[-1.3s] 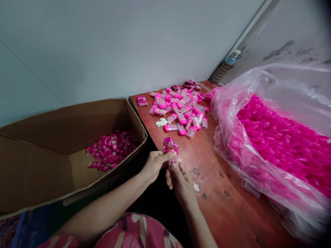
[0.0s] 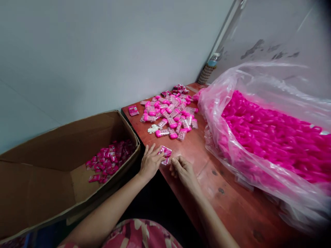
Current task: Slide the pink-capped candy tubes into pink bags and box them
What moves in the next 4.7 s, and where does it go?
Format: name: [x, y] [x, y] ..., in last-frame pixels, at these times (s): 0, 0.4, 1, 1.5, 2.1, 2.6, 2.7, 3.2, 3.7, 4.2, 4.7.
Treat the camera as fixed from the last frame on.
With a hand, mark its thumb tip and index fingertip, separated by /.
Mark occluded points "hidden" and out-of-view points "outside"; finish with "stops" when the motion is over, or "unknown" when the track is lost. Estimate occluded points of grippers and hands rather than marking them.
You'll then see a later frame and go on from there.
pink-capped candy tube: [173, 134] [173, 134] [173, 134] [172, 133] [175, 149] [179, 161] [175, 165] [172, 167] stops
pink printed bag: [164, 153] [166, 151] [153, 152] [146, 148] [161, 159] [159, 153] [160, 153] [162, 153] [164, 155] [167, 155] [170, 158]
left hand: [165, 158]/[168, 153] [166, 157]/[166, 148] [155, 152]/[155, 156] [148, 148]/[149, 151] [164, 157]/[167, 161] [158, 152]/[158, 152] [158, 151]/[159, 152] [160, 152]/[161, 153] [163, 154]/[164, 156] [171, 162]/[170, 167] [172, 165]/[171, 175]
right hand: [173, 159]/[172, 165] [170, 153]/[174, 148] [173, 138]/[171, 136] [172, 134]/[171, 133] [164, 153]/[170, 155] [174, 164]/[172, 164] [171, 168]/[171, 170] [168, 171]/[169, 173] [167, 170]/[167, 174] stops

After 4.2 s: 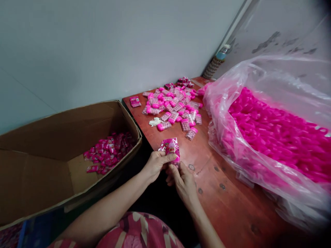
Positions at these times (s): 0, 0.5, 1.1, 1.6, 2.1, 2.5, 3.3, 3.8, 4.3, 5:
pink-capped candy tube: [174, 161] [174, 162] [156, 149] hidden hidden hidden hidden hidden hidden hidden
pink printed bag: [172, 149] [175, 152] [154, 145] hidden hidden hidden hidden hidden hidden hidden
pink-capped candy tube: [191, 134] [191, 134] [191, 134] [191, 134] [191, 134] [192, 130] [175, 160] stops
pink printed bag: hidden hidden hidden [169, 148] [176, 151] [169, 156] [166, 148] [169, 147] [172, 147] [173, 147]
left hand: [177, 156]/[175, 161] [178, 160]/[175, 170] [154, 152]/[157, 154] [176, 158]/[178, 151] [176, 154]/[175, 148] [172, 153]/[170, 157] [165, 145]/[165, 146] [172, 150]/[172, 154] [175, 152]/[174, 156] [178, 157]/[177, 160]
right hand: [172, 165]/[170, 168] [174, 164]/[170, 170] [175, 163]/[176, 161] [185, 160]/[183, 164] [181, 151]/[183, 146] [189, 130]/[195, 134] [173, 164]/[173, 167] [172, 163]/[172, 167] [171, 162]/[172, 166] [173, 162]/[172, 169]

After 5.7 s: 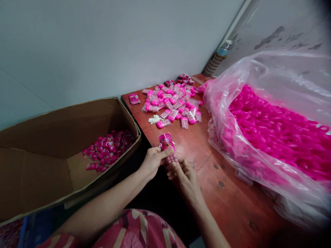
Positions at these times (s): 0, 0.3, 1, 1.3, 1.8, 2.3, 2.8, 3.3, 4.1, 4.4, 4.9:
pink printed bag: [167, 143] [170, 150] hidden hidden hidden hidden hidden hidden hidden hidden hidden
pink-capped candy tube: [184, 123] [184, 123] [184, 123] [184, 123] [184, 123] [184, 123] [183, 120] [183, 137] [170, 156] stops
pink printed bag: hidden hidden [165, 146] [165, 146] [167, 147] [168, 146] [164, 145] [158, 142] [158, 143] [159, 144] [164, 143]
left hand: [172, 149]/[171, 153] [175, 158]/[174, 166] [155, 144]/[154, 135] [167, 148]/[169, 143] [166, 146]/[171, 146] [168, 149]/[167, 142] [164, 144]/[164, 148] [158, 138]/[158, 140] [158, 139]/[158, 140] [158, 139]/[160, 142] [169, 147]/[168, 151]
right hand: [174, 163]/[172, 161] [175, 163]/[173, 165] [171, 156]/[170, 161] [174, 157]/[173, 162] [177, 154]/[177, 158] [175, 144]/[178, 140] [180, 121]/[187, 121] [183, 140]/[186, 138] [170, 156]/[171, 156] [168, 155]/[169, 156] [169, 158]/[171, 157]

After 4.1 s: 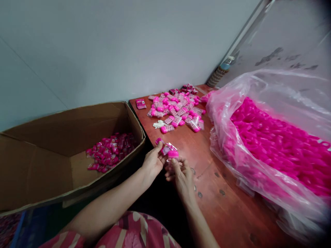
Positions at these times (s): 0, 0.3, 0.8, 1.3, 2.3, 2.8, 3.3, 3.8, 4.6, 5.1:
pink-capped candy tube: [173, 158] [171, 157] [173, 157] [174, 157] [125, 129] hidden hidden hidden hidden hidden
pink printed bag: [162, 146] [164, 146] [169, 146] [169, 144] [120, 132] hidden hidden hidden hidden hidden
pink-capped candy tube: [193, 125] [193, 125] [193, 125] [193, 125] [193, 125] [193, 125] [193, 125] [197, 129] [189, 144] [169, 152]
pink printed bag: hidden hidden hidden hidden [168, 152] [171, 151] [173, 152] [169, 149] [161, 145] [158, 142]
left hand: [162, 143]/[162, 144] [163, 143]/[164, 145] [174, 150]/[172, 154] [174, 151]/[174, 156] [152, 141]/[153, 136] [171, 153]/[174, 148] [175, 151]/[174, 155] [169, 147]/[169, 152] [162, 143]/[161, 145] [158, 140]/[158, 141]
right hand: [174, 159]/[174, 160] [171, 158]/[172, 159] [173, 161]/[174, 161] [177, 163]/[177, 158] [181, 160]/[180, 164] [180, 155]/[180, 155] [177, 146]/[179, 143] [195, 127]/[188, 124] [192, 147]/[194, 150] [167, 158]/[166, 163]

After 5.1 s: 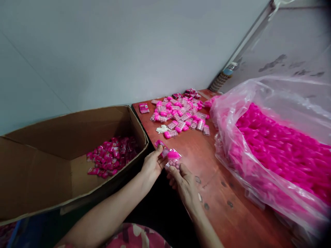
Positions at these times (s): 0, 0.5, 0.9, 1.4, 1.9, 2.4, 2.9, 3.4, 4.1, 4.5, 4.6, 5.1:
pink-capped candy tube: [174, 160] [172, 161] [174, 162] [181, 164] [173, 159] hidden hidden hidden hidden hidden hidden hidden
pink printed bag: [161, 148] [167, 149] [171, 150] [178, 155] [170, 154] hidden hidden hidden hidden hidden hidden hidden
pink-capped candy tube: hidden [180, 126] [180, 126] [180, 126] [180, 126] [180, 126] [180, 126] [180, 126] [180, 126] [179, 127] [179, 128] [180, 155]
pink printed bag: hidden hidden hidden hidden hidden [173, 158] [177, 158] [181, 157] [164, 153] [157, 149] [155, 148] [166, 161]
left hand: [162, 146]/[161, 148] [167, 148]/[167, 150] [174, 153]/[173, 159] [183, 163]/[182, 169] [174, 160]/[175, 164] [164, 132]/[165, 127] [175, 160]/[177, 150] [176, 160]/[179, 153] [165, 150]/[166, 156] [159, 148]/[158, 153] [156, 147]/[156, 152] [168, 158]/[167, 164]
right hand: [171, 166]/[171, 171] [171, 166]/[168, 172] [172, 169]/[169, 171] [177, 169]/[175, 173] [177, 167]/[179, 167] [180, 164]/[178, 168] [190, 165]/[188, 169] [184, 158]/[186, 154] [178, 152]/[180, 150] [183, 127]/[177, 124] [182, 128]/[178, 125] [170, 157]/[171, 155]

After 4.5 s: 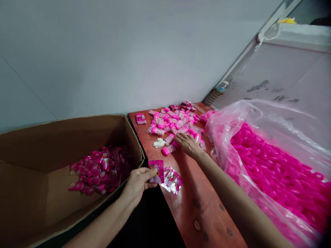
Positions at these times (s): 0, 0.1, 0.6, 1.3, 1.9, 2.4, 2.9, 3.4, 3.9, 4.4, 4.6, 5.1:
pink-capped candy tube: [177, 142] [177, 143] [181, 178] [189, 181] [188, 181] [188, 180] [198, 193] [189, 196] [196, 188] [184, 187] [185, 186] [181, 187]
pink printed bag: [156, 172] [154, 170] [166, 187] [177, 192] [178, 195] [166, 177] [178, 191] [171, 195] [160, 198] [168, 208] [168, 210] [166, 212]
left hand: [157, 169]/[156, 175] [155, 167]/[154, 173] [168, 181]/[166, 188] [125, 222]/[133, 204] [179, 189]/[176, 192] [165, 172]/[163, 176] [177, 188]/[177, 188] [170, 191]/[172, 192] [162, 199]/[163, 202] [165, 204]/[164, 212] [163, 209]/[163, 223] [167, 199]/[166, 204]
right hand: [181, 142]/[175, 138] [181, 143]/[176, 140] [170, 181]/[170, 178] [182, 184]/[185, 183] [181, 186]/[183, 182] [187, 186]/[181, 182] [189, 194]/[190, 188] [183, 199]/[183, 198] [183, 189]/[187, 189] [172, 190]/[179, 188] [170, 191]/[178, 192] [171, 194]/[176, 190]

